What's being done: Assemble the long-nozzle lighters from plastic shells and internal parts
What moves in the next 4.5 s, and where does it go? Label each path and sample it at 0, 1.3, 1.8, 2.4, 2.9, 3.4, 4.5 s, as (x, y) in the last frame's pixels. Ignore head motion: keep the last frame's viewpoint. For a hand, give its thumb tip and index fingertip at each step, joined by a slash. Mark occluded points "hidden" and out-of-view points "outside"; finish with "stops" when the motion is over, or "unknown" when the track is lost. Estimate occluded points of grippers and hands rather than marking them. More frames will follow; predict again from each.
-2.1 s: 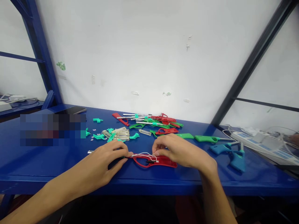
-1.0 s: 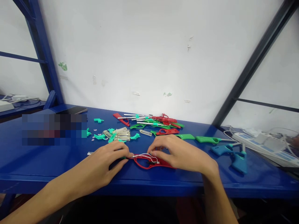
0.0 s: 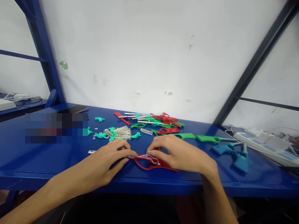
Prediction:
left hand: (128, 159)/(140, 158) (127, 159)/(142, 158) (127, 159)/(141, 158) (128, 159)/(140, 159) (128, 158)/(139, 154) (124, 153)/(135, 145) (122, 156)/(130, 154)
right hand: (150, 152)/(147, 158) (149, 153)/(150, 164) (151, 152)/(150, 164) (149, 154)/(146, 161) (156, 138)/(153, 141) (164, 104)/(161, 105) (149, 124)/(150, 119)

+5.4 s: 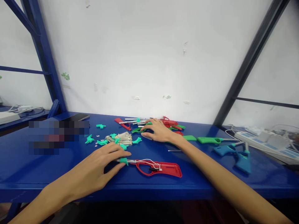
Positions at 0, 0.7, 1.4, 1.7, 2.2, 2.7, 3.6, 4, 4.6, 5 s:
red lighter shell with metal nozzle and wires: (155, 168) (155, 167) (155, 167) (156, 167) (156, 167) (155, 168) (155, 166) (148, 167) stops
empty red shell half: (169, 134) (169, 134) (168, 124) (161, 123) (152, 131) (160, 147) stops
clear fuel tank: (146, 136) (146, 136) (146, 136) (146, 136) (146, 136) (146, 136) (157, 123) (171, 137) (170, 147) (170, 147)
left hand: (125, 163)/(131, 155) (124, 165)/(130, 156) (125, 165)/(130, 157) (125, 165)/(130, 156) (125, 164)/(130, 157) (125, 164)/(131, 158) (125, 161)/(130, 156) (109, 140)/(112, 138) (97, 141)/(95, 145) (98, 143)/(96, 148)
right hand: (143, 133)/(142, 131) (157, 123)/(158, 120) (163, 122)/(164, 123) (159, 119)/(157, 121) (150, 129)/(147, 130) (154, 141)/(151, 142) (154, 127)/(154, 128) (175, 142)/(171, 140) (175, 153)/(172, 148) (174, 153)/(171, 150)

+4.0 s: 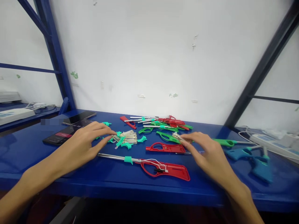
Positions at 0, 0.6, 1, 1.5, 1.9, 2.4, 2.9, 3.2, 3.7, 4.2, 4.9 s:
clear fuel tank: (178, 138) (178, 148) (178, 148) (164, 166) (160, 175) (160, 172) stops
tiny metal lever: hidden hidden hidden (137, 161) (147, 168) (148, 166) (147, 166) (147, 169) hidden hidden hidden
left hand: (114, 138)/(118, 136) (103, 138)/(101, 142) (104, 141)/(102, 145) (138, 154)/(134, 157) (150, 162)/(147, 169) (148, 161)/(146, 168) (149, 161)/(146, 171) (149, 161)/(147, 171) (150, 164)/(145, 173) (151, 171)/(146, 175) (149, 166)/(146, 176)
right hand: (183, 143)/(178, 140) (183, 155)/(179, 149) (182, 155)/(178, 151) (168, 169)/(166, 167) (164, 176)/(159, 172) (162, 174)/(158, 169) stops

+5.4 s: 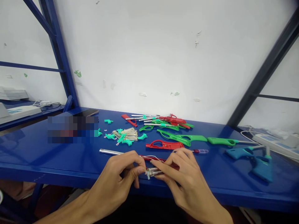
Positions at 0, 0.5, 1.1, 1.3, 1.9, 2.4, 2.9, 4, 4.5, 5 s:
clear fuel tank: (156, 172) (156, 174) (157, 174) (160, 172) (181, 151) (183, 148) (183, 148) stops
left hand: (144, 164)/(143, 176) (139, 167)/(144, 180) (138, 168)/(146, 181) (140, 164)/(149, 172) (163, 149)/(165, 157) (165, 163)/(168, 170) (163, 160)/(164, 167) (160, 156)/(163, 164) (159, 153)/(161, 164) (162, 158)/(163, 167)
right hand: (162, 170)/(151, 163) (162, 172)/(157, 176) (163, 171)/(156, 175) (164, 170)/(156, 168) (185, 152)/(179, 155) (187, 150)/(180, 153) (186, 151)/(179, 152) (184, 152)/(178, 153) stops

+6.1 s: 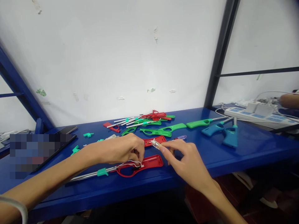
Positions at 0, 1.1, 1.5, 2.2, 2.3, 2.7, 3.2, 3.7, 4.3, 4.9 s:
clear fuel tank: (157, 145) (154, 153) (154, 154) (154, 155) (154, 155) (154, 155) (154, 155) (154, 155) (154, 158) (153, 159)
left hand: (141, 160)/(141, 169) (138, 161)/(140, 163) (138, 164)/(141, 168) (136, 162)/(139, 168) (138, 163)/(141, 168) (139, 164)/(142, 168) (139, 161)/(141, 170) (137, 167)/(141, 169) (139, 164)/(140, 167) (132, 161)/(134, 169)
right hand: (160, 147)/(156, 148) (157, 153)/(155, 160) (157, 153)/(156, 161) (158, 154)/(159, 164) (158, 154)/(158, 164) (157, 154)/(158, 163) (157, 154)/(157, 162) (157, 153)/(156, 161) (158, 157)/(155, 166) (157, 157)/(154, 165)

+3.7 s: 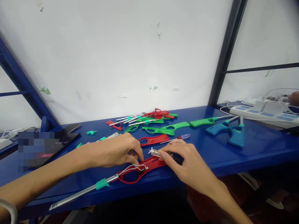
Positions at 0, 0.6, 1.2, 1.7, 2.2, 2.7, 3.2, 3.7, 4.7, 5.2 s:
red lighter shell with metal nozzle and wires: (140, 170) (141, 168) (140, 169) (146, 165) (147, 164) (143, 166) stops
clear fuel tank: (157, 153) (156, 156) (156, 158) (156, 157) (155, 157) (153, 155) (149, 154) stops
left hand: (139, 165)/(143, 166) (141, 162)/(143, 165) (134, 159)/(136, 167) (130, 162)/(137, 166) (131, 163)/(134, 166) (137, 153)/(139, 157) (137, 157)/(141, 158) (137, 157)/(140, 158) (136, 157)/(140, 162) (136, 157)/(139, 163)
right hand: (160, 152)/(159, 159) (161, 155)/(158, 164) (160, 155)/(157, 163) (159, 156)/(157, 163) (159, 155)/(156, 163) (157, 154)/(152, 159) (155, 153)/(149, 157) (154, 154)/(149, 158) (154, 156)/(149, 159) (153, 157)/(148, 158)

